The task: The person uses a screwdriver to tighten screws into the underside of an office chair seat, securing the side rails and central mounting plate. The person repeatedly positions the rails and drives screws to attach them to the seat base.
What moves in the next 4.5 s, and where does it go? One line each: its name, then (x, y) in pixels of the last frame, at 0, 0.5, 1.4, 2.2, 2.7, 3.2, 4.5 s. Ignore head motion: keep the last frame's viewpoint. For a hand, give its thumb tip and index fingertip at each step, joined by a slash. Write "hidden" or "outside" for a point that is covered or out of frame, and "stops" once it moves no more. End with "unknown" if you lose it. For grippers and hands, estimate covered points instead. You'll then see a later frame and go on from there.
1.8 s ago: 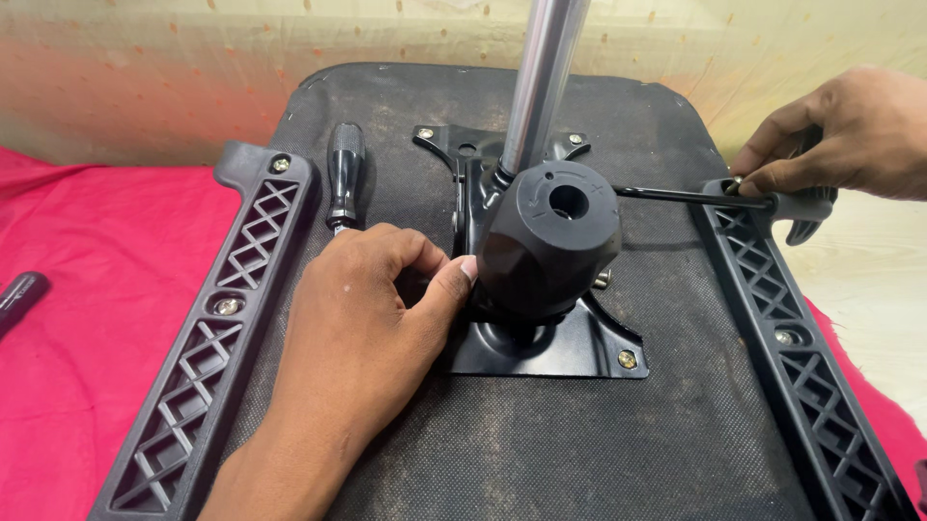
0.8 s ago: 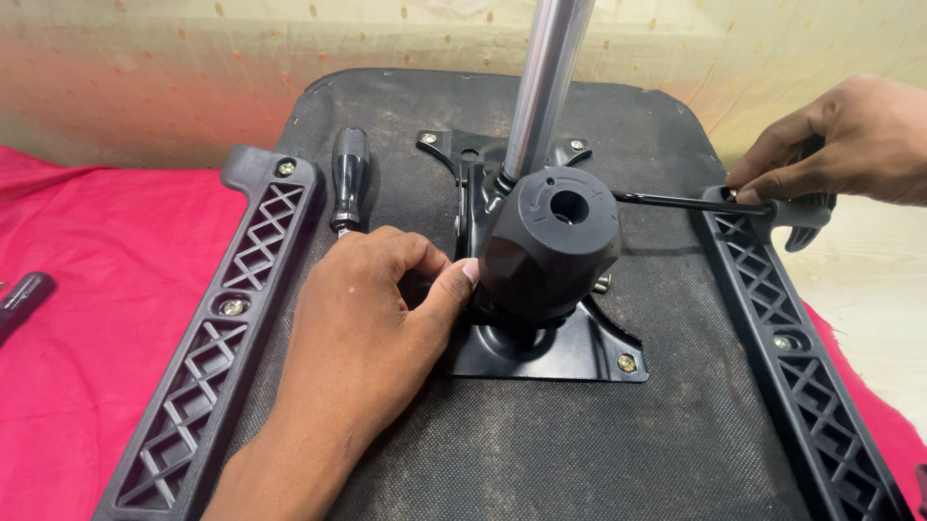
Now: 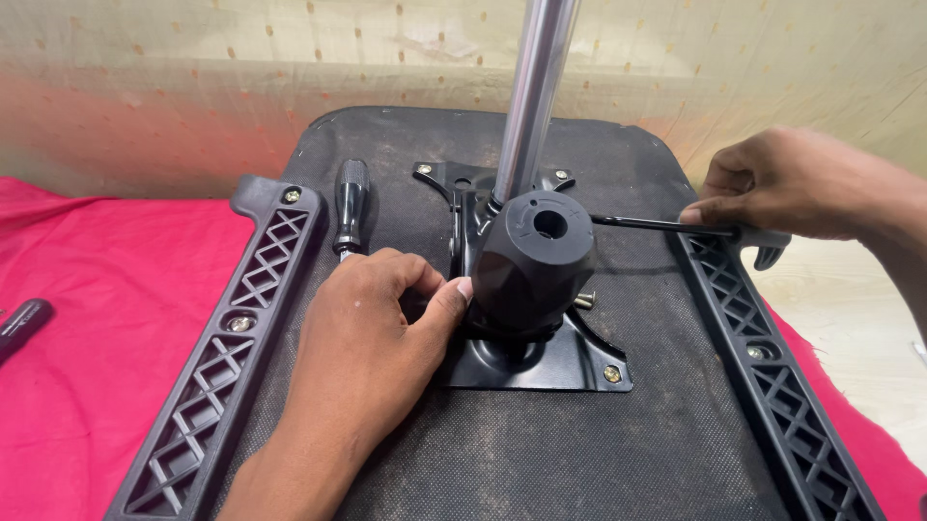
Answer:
large black-handled screwdriver: (349, 239) (349, 239) (346, 223) (326, 206) (314, 56) (312, 71) (311, 77)
silver screw: (687, 220) (689, 216) (710, 219) hidden hidden hidden hidden
left hand: (461, 291)/(431, 302) (439, 277)/(420, 272) (329, 236)/(327, 261) (294, 243)/(318, 262) (305, 179)/(324, 171) (309, 177)/(324, 178) (300, 193)/(323, 183)
right hand: (693, 218)/(741, 223) (688, 214)/(732, 231) (694, 141)/(727, 143) (306, 140)/(400, 85) outside (244, 11)/outside outside

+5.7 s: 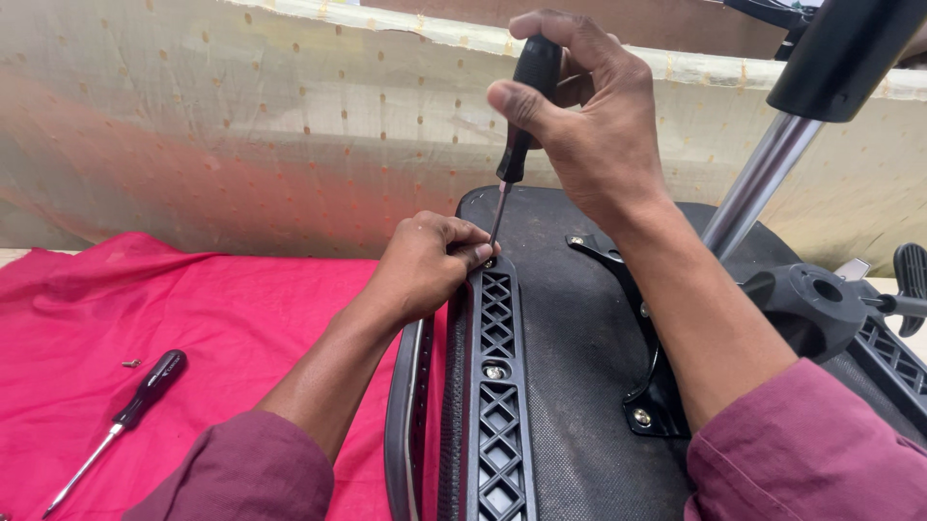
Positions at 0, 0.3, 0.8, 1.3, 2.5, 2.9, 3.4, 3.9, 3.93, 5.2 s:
large black-handled screwdriver: (511, 165) (505, 164) (509, 169) (508, 172) (519, 183) (511, 180) (513, 177) (516, 180) (513, 181) (501, 182)
left hand: (481, 250)/(489, 244) (486, 254)/(490, 242) (493, 252)/(489, 241) (499, 249)/(492, 240) (495, 246)/(490, 237) (493, 246)/(488, 237) (492, 247)/(487, 238) (499, 248)/(492, 237) stops
right hand: (489, 93)/(509, 32) (491, 91)/(506, 32) (514, 92)/(518, 25) (519, 80)/(519, 79) (526, 109)/(534, 52) (522, 91)/(539, 17) (526, 99)/(544, 26) (535, 104)/(545, 24) (528, 105)/(539, 29) (492, 114)/(500, 46)

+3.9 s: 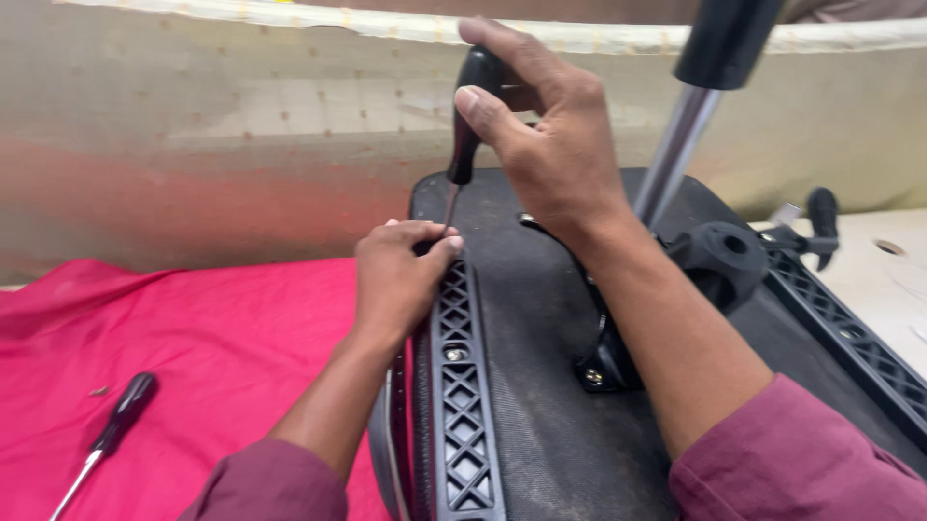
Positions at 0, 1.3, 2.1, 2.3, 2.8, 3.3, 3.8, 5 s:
large black-handled screwdriver: (459, 171) (448, 173) (457, 162) (457, 166) (463, 163) (463, 159) (461, 159) (473, 153)
left hand: (456, 237)/(449, 227) (459, 238)/(456, 237) (458, 236)/(453, 233) (459, 237)/(453, 232) (459, 239)/(453, 234) (459, 237)/(454, 233) (460, 237)/(454, 234) (469, 251)/(409, 260)
right hand: (459, 99)/(461, 25) (427, 110)/(427, 44) (460, 81)/(445, 25) (441, 92)/(443, 44) (472, 75)/(452, 19) (468, 76)/(451, 22) (464, 80)/(449, 31) (460, 66)/(468, 45)

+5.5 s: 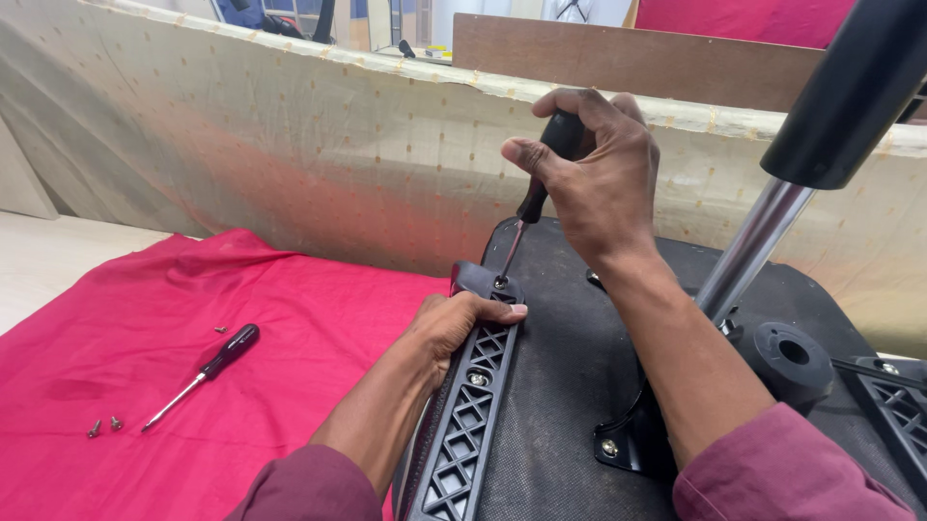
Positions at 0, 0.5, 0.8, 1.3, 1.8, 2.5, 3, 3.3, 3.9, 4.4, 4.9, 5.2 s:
large black-handled screwdriver: (530, 210) (537, 214) (520, 207) (525, 202) (552, 282) outside outside outside outside outside outside outside
black office chair: (687, 414) (687, 414) (687, 414) (687, 414) (687, 414) (662, 423) (671, 434) stops
left hand: (518, 314)/(510, 319) (516, 309)/(507, 318) (512, 306)/(507, 316) (509, 300)/(500, 319) (510, 300)/(459, 318) (553, 396)/(463, 340) outside outside outside/(926, 363) outside outside outside/(921, 369)
right hand: (513, 150)/(537, 115) (519, 147)/(539, 121) (519, 142)/(516, 84) (520, 155)/(541, 95) (553, 276)/(615, 187) (836, 403)/(839, 341) outside outside outside outside outside outside

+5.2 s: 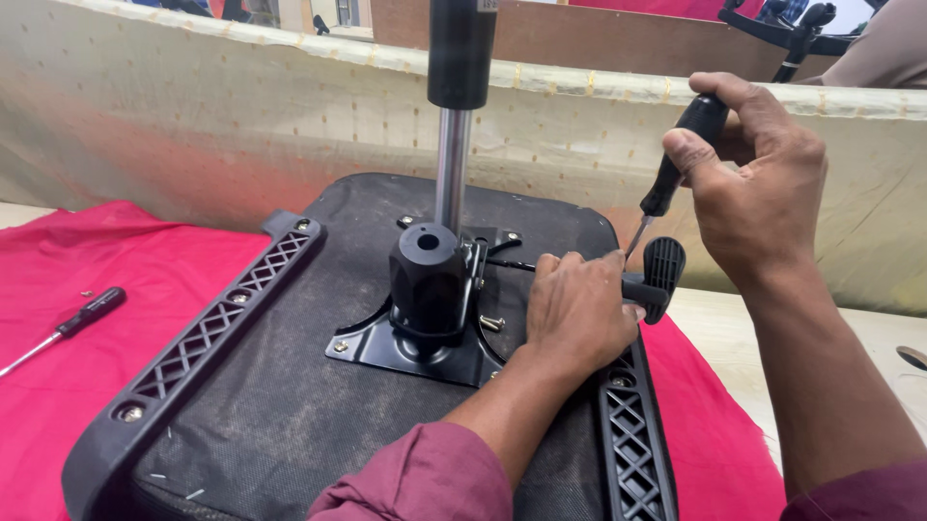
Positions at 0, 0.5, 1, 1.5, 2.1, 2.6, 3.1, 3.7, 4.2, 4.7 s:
large black-handled screwdriver: (655, 204) (661, 202) (683, 209) (689, 209) (675, 204) stops
left hand: (639, 311)/(619, 273) (633, 306)/(617, 283) (648, 311)/(633, 284) (647, 315)/(632, 273) (641, 312)/(624, 277) (647, 309)/(626, 253) (642, 309)/(624, 254) (641, 308)/(627, 256) (641, 307)/(626, 260) (640, 309)/(626, 266)
right hand: (674, 137)/(692, 84) (711, 125)/(709, 79) (731, 127)/(725, 87) (714, 130)/(731, 106) (705, 119)/(715, 79) (712, 125)/(712, 77) (711, 117)/(698, 83) (726, 121)/(718, 83) (725, 121)/(725, 79) (730, 121)/(710, 86)

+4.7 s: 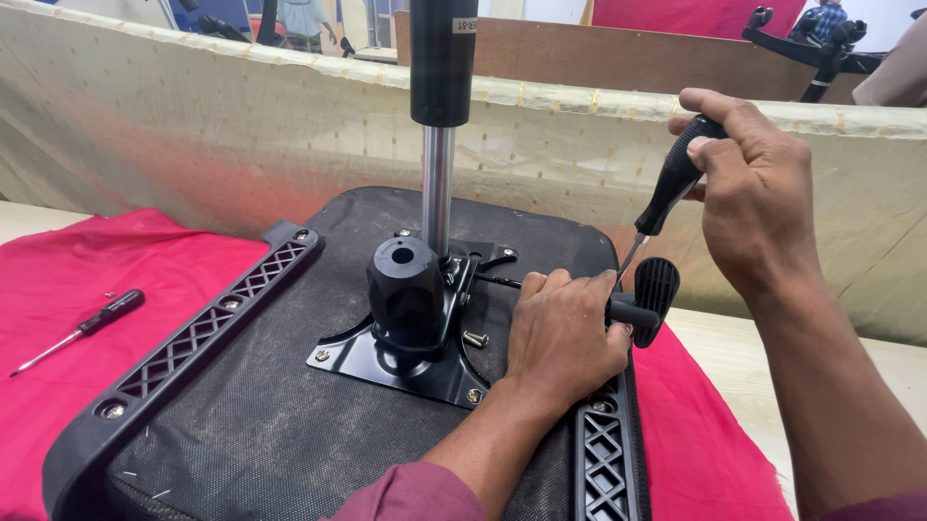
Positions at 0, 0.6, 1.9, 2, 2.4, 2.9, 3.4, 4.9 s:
right hand: (698, 138)/(679, 102) (686, 139)/(679, 91) (673, 149)/(685, 117) (660, 154)/(682, 120) (676, 144)/(689, 113) (688, 156)/(692, 112) (694, 160)/(686, 106) (680, 148)/(676, 112)

